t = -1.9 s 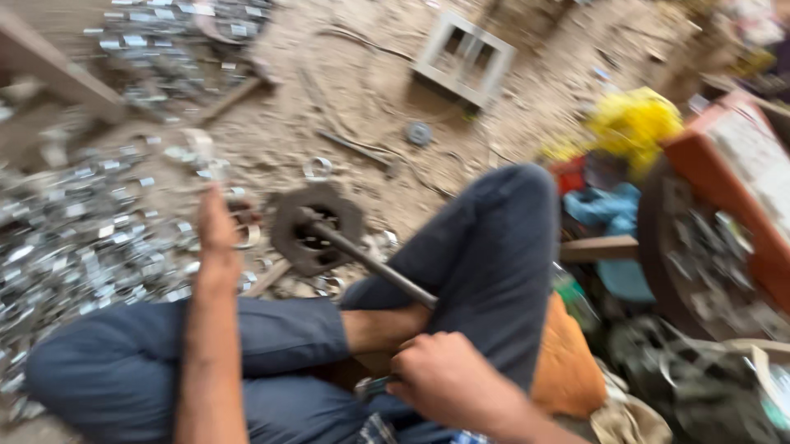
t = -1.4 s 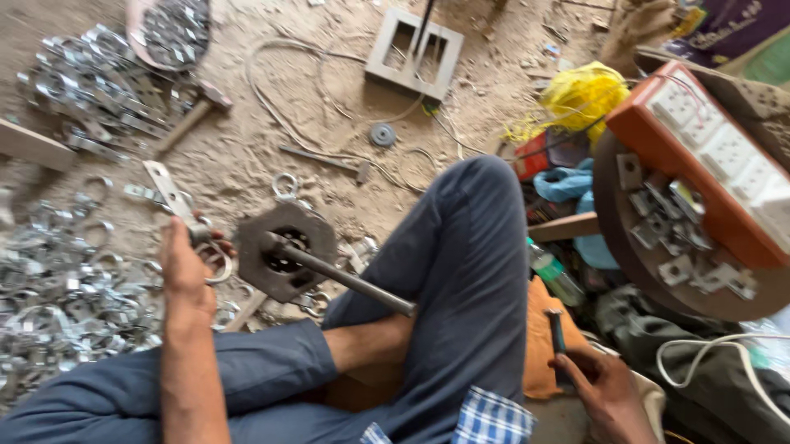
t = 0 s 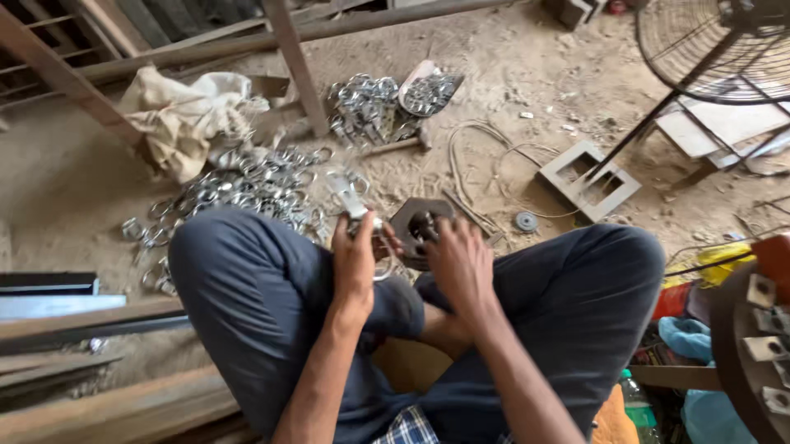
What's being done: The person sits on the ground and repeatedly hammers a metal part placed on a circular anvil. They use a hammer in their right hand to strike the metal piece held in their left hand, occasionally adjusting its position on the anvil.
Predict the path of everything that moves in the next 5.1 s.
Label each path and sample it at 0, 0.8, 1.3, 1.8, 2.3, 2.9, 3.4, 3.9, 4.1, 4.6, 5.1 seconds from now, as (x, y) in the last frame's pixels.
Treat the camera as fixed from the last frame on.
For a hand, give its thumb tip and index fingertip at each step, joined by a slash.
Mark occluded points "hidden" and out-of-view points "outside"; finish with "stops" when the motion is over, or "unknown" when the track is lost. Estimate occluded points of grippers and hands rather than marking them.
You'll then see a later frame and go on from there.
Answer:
dark metal-handled hammer: (428, 232) (470, 200) (534, 312) (613, 320) (567, 288) (518, 276) (465, 232) (426, 210) (423, 203) (420, 209) (454, 219)
silver bracket with ring: (358, 216) (380, 203) (413, 204) (454, 263) (373, 239) (390, 233) (404, 231) (395, 241) (395, 241) (388, 240) (387, 236)
left hand: (370, 215)/(377, 212) (389, 218)/(398, 190) (428, 218)/(441, 198) (465, 275)/(471, 260) (389, 266)/(363, 252) (381, 259)/(374, 233) (384, 269)/(389, 232) (387, 273)/(369, 241) (387, 272)/(368, 240) (386, 268)/(365, 247) (389, 263)/(364, 240)
right hand: (433, 253)/(445, 238) (470, 231)/(469, 206) (532, 343)/(539, 334) (602, 336)/(582, 322) (578, 309)/(555, 306) (532, 290)/(519, 288) (473, 246)/(470, 235) (436, 231)/(427, 198) (436, 224)/(429, 193) (439, 234)/(430, 202) (459, 233)/(457, 205)

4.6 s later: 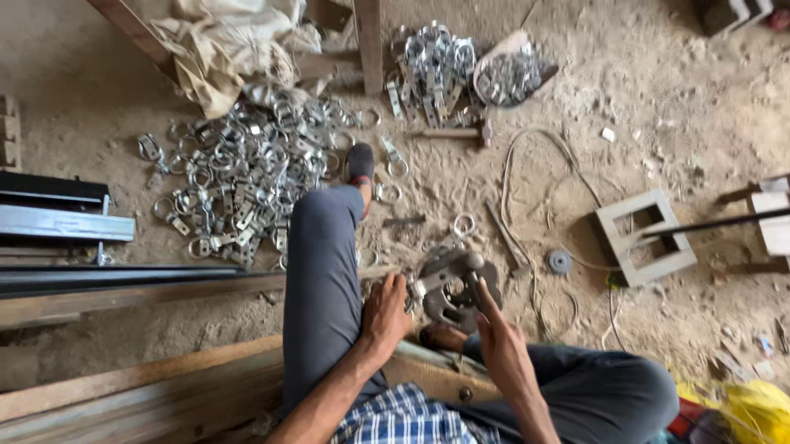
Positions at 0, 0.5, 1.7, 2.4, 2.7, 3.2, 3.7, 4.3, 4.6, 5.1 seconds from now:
dark metal-handled hammer: (476, 279) (506, 312) (493, 302) (484, 279) (451, 281) (484, 274) (477, 277) (567, 297) (552, 327) (565, 344)
silver bracket with ring: (427, 284) (428, 281) (427, 279) (428, 276) (423, 283) (428, 279) (422, 280) (401, 275) (412, 276) (419, 279)
left hand: (411, 311)/(400, 278) (417, 311)/(403, 274) (407, 310)/(401, 272) (401, 306)/(404, 269) (407, 310)/(406, 270) (399, 309)/(402, 271) (403, 310)/(400, 271) (408, 298)/(404, 272) (422, 294)/(422, 282) (417, 286)/(425, 269)
right hand: (483, 324)/(491, 285) (505, 337)/(519, 304) (494, 332)/(501, 301) (483, 316)/(486, 286) (462, 323)/(462, 287) (482, 319)/(486, 288) (482, 311)/(483, 284) (563, 323)/(575, 292) (552, 343)/(557, 320) (558, 373)/(575, 345)

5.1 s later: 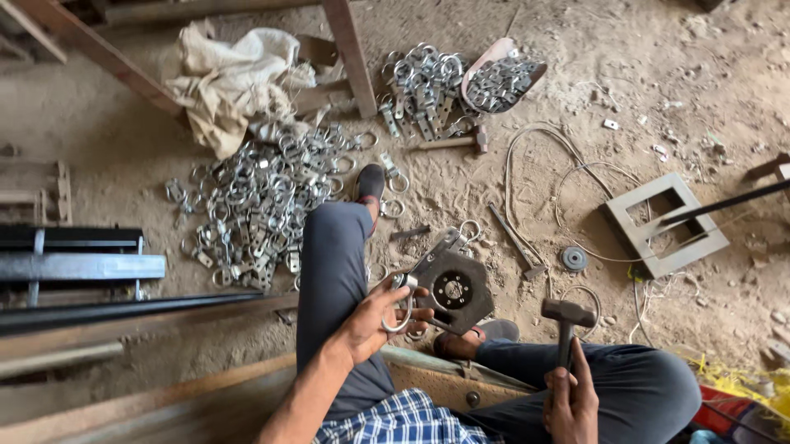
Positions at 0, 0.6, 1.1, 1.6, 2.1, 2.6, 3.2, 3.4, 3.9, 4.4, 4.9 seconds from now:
dark metal-handled hammer: (565, 343) (493, 316) (462, 277) (468, 281) (464, 283) (480, 282) (458, 291) (476, 286) (452, 289) (482, 306) (507, 328)
left hand: (404, 291)/(413, 274) (406, 286)/(405, 279) (409, 288)/(406, 294) (414, 308)/(403, 270) (411, 307)/(402, 269) (410, 307)/(404, 269) (413, 305)/(403, 266) (411, 305)/(403, 269) (410, 305)/(400, 267) (407, 306)/(400, 270) (406, 293)/(402, 269)
right hand: (559, 373)/(577, 343) (492, 346)/(508, 309) (467, 314)/(470, 278) (475, 315)/(476, 278) (471, 315)/(474, 283) (478, 312)/(485, 281) (466, 325)/(464, 291) (475, 320)/(481, 291) (460, 322)/(459, 287) (469, 328)/(476, 303) (501, 360)/(517, 324)

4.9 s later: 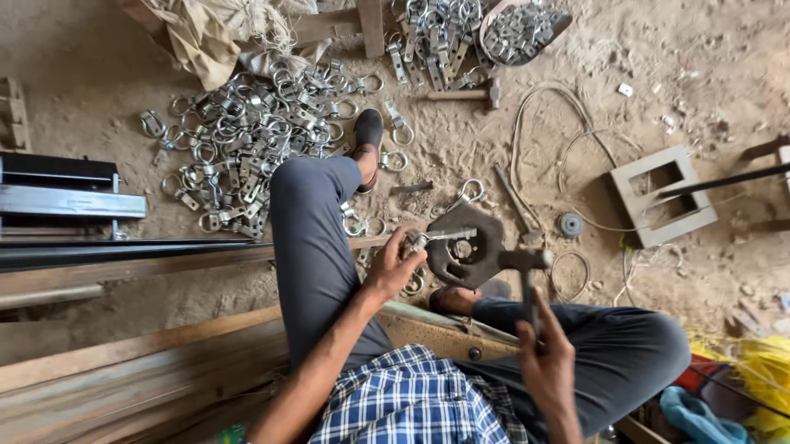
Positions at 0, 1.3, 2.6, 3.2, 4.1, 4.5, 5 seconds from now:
dark metal-handled hammer: (528, 294) (587, 299) (494, 187) (576, 286) (533, 303) (541, 303) (505, 307)
silver bracket with ring: (426, 239) (390, 267) (377, 275) (392, 265) (397, 264) (397, 259) (391, 258)
left hand: (423, 254)/(418, 230) (378, 287)/(386, 259) (369, 294)/(379, 264) (381, 300)/(385, 238) (386, 292)/(394, 246) (387, 299)/(393, 245) (383, 283)/(392, 249)
right hand: (521, 325)/(539, 290) (580, 312)/(596, 286) (503, 196)/(485, 189) (572, 295)/(574, 278) (534, 312)/(536, 294) (532, 328)/(550, 298) (510, 335)/(512, 300)

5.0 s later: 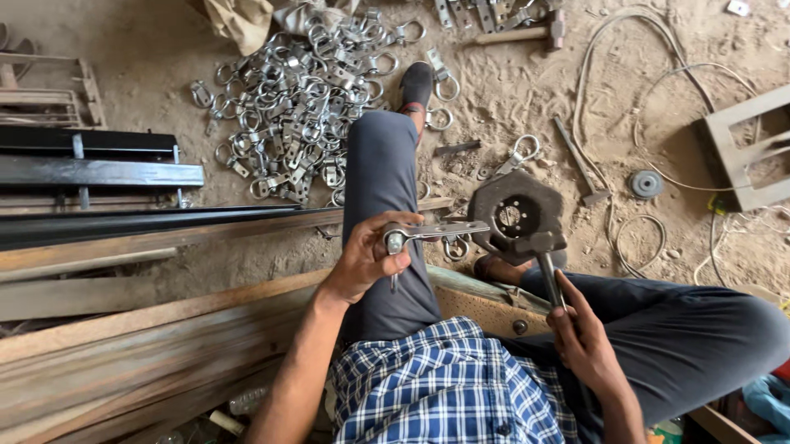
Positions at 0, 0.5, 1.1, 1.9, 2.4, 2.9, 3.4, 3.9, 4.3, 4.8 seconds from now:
silver bracket with ring: (417, 233) (416, 232) (417, 231) (417, 229) (418, 230) (413, 224) (418, 211) (416, 210) (436, 212) (450, 230)
left hand: (408, 260)/(420, 222) (407, 259)/(420, 222) (406, 259)/(420, 223) (409, 263)/(420, 222) (409, 264)/(420, 223) (412, 263)/(412, 206) (411, 245)/(412, 193) (418, 241)/(408, 199) (417, 232)/(431, 200) (433, 228)/(459, 214)
right hand: (555, 312)/(560, 273) (554, 309)/(560, 272) (553, 309)/(558, 271) (553, 310)/(558, 272) (553, 310)/(558, 272) (554, 310)/(559, 274) (552, 306)/(554, 270) (532, 290)/(557, 261) (537, 295)/(536, 280) (550, 300)/(600, 242)

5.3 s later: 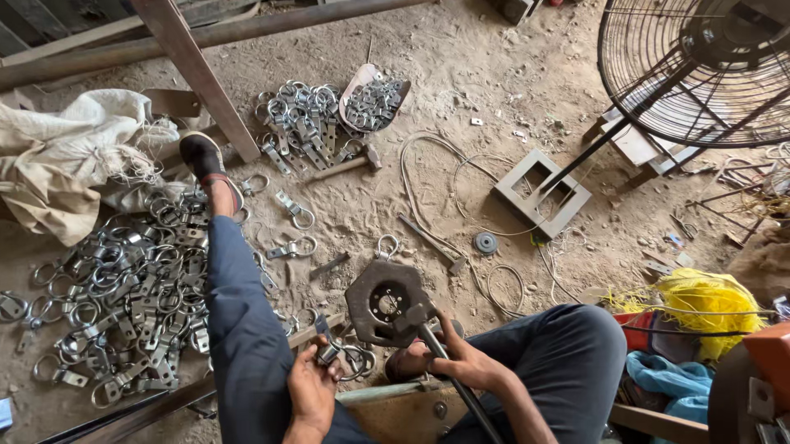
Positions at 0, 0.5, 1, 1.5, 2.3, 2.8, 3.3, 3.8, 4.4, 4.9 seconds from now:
silver bracket with ring: (327, 345) (318, 350) (328, 344) (341, 352) (287, 317) (314, 303) (327, 315) (338, 293) (344, 295) (347, 295)
left hand: (312, 349)/(324, 342) (332, 342)/(315, 335) (340, 341)/(337, 344) (329, 337)/(341, 340) (314, 325)/(292, 320) (324, 314)/(312, 301) (331, 318)/(326, 297) (339, 328)/(327, 293) (335, 331)/(335, 294) (328, 330)/(336, 293)
right hand: (434, 366)/(440, 308) (429, 368)/(432, 307) (431, 364)/(437, 307) (430, 364)/(437, 309) (430, 365)/(438, 309) (427, 363)/(435, 307) (429, 359)/(441, 309) (431, 362)/(439, 308) (428, 361)/(440, 310) (434, 356)/(433, 334)

